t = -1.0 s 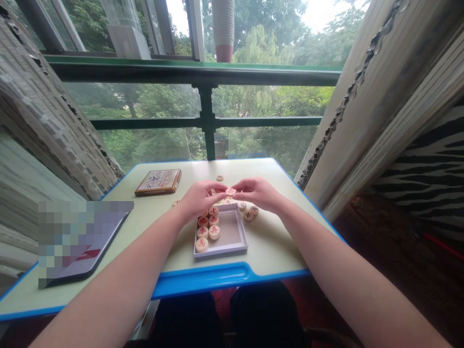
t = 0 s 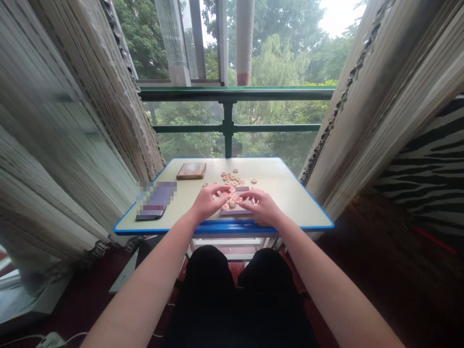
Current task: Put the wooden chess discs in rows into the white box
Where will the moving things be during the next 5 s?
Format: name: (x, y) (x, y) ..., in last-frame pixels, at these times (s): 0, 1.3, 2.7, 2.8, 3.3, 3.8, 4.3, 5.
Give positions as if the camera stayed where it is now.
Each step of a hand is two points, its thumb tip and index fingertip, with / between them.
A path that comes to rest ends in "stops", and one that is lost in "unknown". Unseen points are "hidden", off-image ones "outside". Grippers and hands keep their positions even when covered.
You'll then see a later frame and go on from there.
wooden chess disc with red character: (234, 198) (237, 207) stops
left hand: (228, 196)/(231, 190) (233, 210)/(235, 207) (232, 209)/(235, 206) (230, 208)/(234, 205) (214, 197)/(221, 188) (214, 176)/(221, 171) (218, 174)/(223, 173) (226, 177)/(227, 177)
right hand: (240, 203)/(239, 198) (241, 206)/(241, 208) (239, 208)/(238, 210) (239, 208)/(238, 209) (241, 206)/(239, 209) (236, 183)/(233, 185) (232, 175)/(227, 175) (228, 178)/(227, 176)

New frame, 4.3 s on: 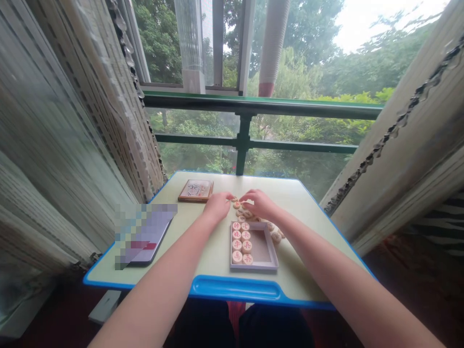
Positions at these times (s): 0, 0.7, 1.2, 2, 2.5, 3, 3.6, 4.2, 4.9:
wooden chess disc with red character: hidden hidden hidden (242, 201) (249, 201) (260, 220) (257, 230) stops
left hand: (228, 201)/(233, 199) (236, 205)/(237, 204) (237, 204)/(238, 204) (239, 202)/(242, 200) (246, 202)/(246, 200) (248, 218)/(256, 218) (244, 220)/(250, 223) stops
right hand: (244, 204)/(239, 203) (239, 206)/(238, 203) (238, 206)/(237, 202) (242, 204)/(241, 202) (250, 204)/(248, 199) (259, 226)/(257, 219) (254, 232)/(252, 227) stops

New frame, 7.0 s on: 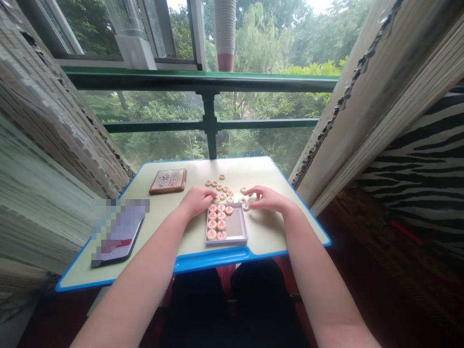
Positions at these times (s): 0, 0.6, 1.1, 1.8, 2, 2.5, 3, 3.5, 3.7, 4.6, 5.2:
left hand: (209, 196)/(217, 197) (213, 197)/(219, 197) (207, 190)/(212, 188) (199, 191)/(203, 172) (199, 193)/(206, 174) (207, 185)/(211, 180) (203, 185)/(209, 183) (203, 187)/(212, 186) stops
right hand: (250, 206)/(243, 196) (245, 205)/(240, 198) (242, 195)/(238, 192) (233, 184)/(231, 175) (222, 179)/(220, 172) (219, 183)/(213, 181) (218, 181)/(215, 184) (218, 182)/(215, 183) (220, 181)/(214, 182) (236, 212)/(232, 210) (231, 219)/(231, 215)

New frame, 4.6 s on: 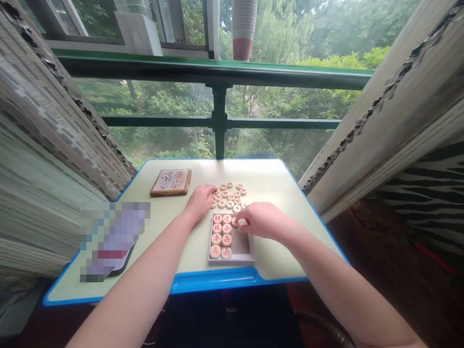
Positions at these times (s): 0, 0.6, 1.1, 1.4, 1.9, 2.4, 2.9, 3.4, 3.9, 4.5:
wooden chess disc with red character: (236, 222) (237, 231) (229, 246) (227, 249) stops
right hand: (244, 227)/(239, 223) (238, 236)/(238, 230) (230, 256)/(229, 248) (229, 256)/(227, 253) (238, 202)/(235, 196) (246, 199)/(241, 197) (246, 183)/(242, 180) (234, 188)/(230, 185) (234, 189)/(229, 188) (234, 192)/(228, 189)

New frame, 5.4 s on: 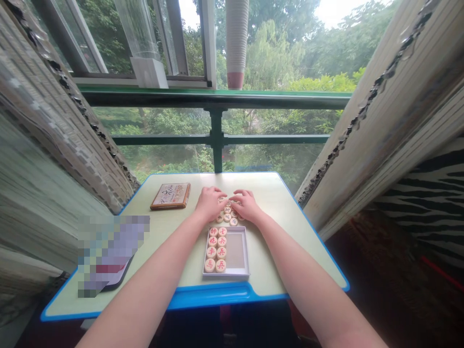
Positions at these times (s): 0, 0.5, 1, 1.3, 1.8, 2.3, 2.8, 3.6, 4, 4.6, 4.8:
wooden chess disc with black character: hidden hidden hidden (228, 201) (232, 197) (238, 213) (239, 222) (240, 230) (241, 234) stops
left hand: (228, 199)/(227, 197) (224, 203)/(224, 204) (224, 202)/(225, 204) (224, 203)/(226, 202) (230, 199)/(230, 198) (237, 219)/(236, 214) (238, 225)/(237, 219) (238, 234)/(237, 230) (240, 236)/(240, 231) (241, 237)/(239, 234) (240, 237)/(238, 234)
right hand: (232, 202)/(229, 201) (232, 201)/(229, 202) (230, 204)/(228, 203) (230, 201)/(228, 200) (234, 199)/(232, 196) (239, 220)/(238, 215) (239, 227)/(239, 221) (239, 235)/(239, 229) (240, 235)/(239, 232) stops

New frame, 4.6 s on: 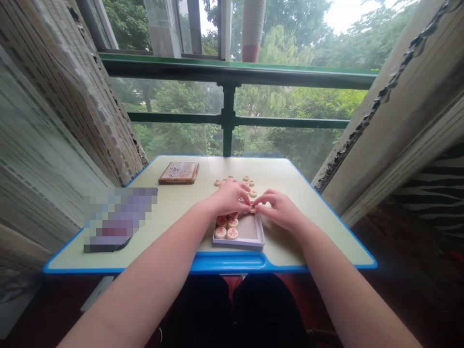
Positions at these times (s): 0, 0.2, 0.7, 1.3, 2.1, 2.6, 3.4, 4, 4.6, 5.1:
left hand: (253, 211)/(250, 208) (252, 211)/(249, 209) (255, 212)/(252, 209) (254, 211)/(253, 209) (254, 210)/(253, 207) (232, 182)/(235, 182) (218, 182)/(227, 180) (216, 185)/(225, 178) (221, 184)/(228, 183) (217, 184)/(226, 177)
right hand: (255, 207)/(251, 206) (256, 206)/(251, 207) (258, 204)/(253, 204) (257, 206)/(252, 205) (257, 206)/(253, 205) (264, 196)/(257, 194) (256, 173)/(250, 173) (253, 183)/(247, 182) (250, 183)/(243, 184) (251, 190)/(246, 190)

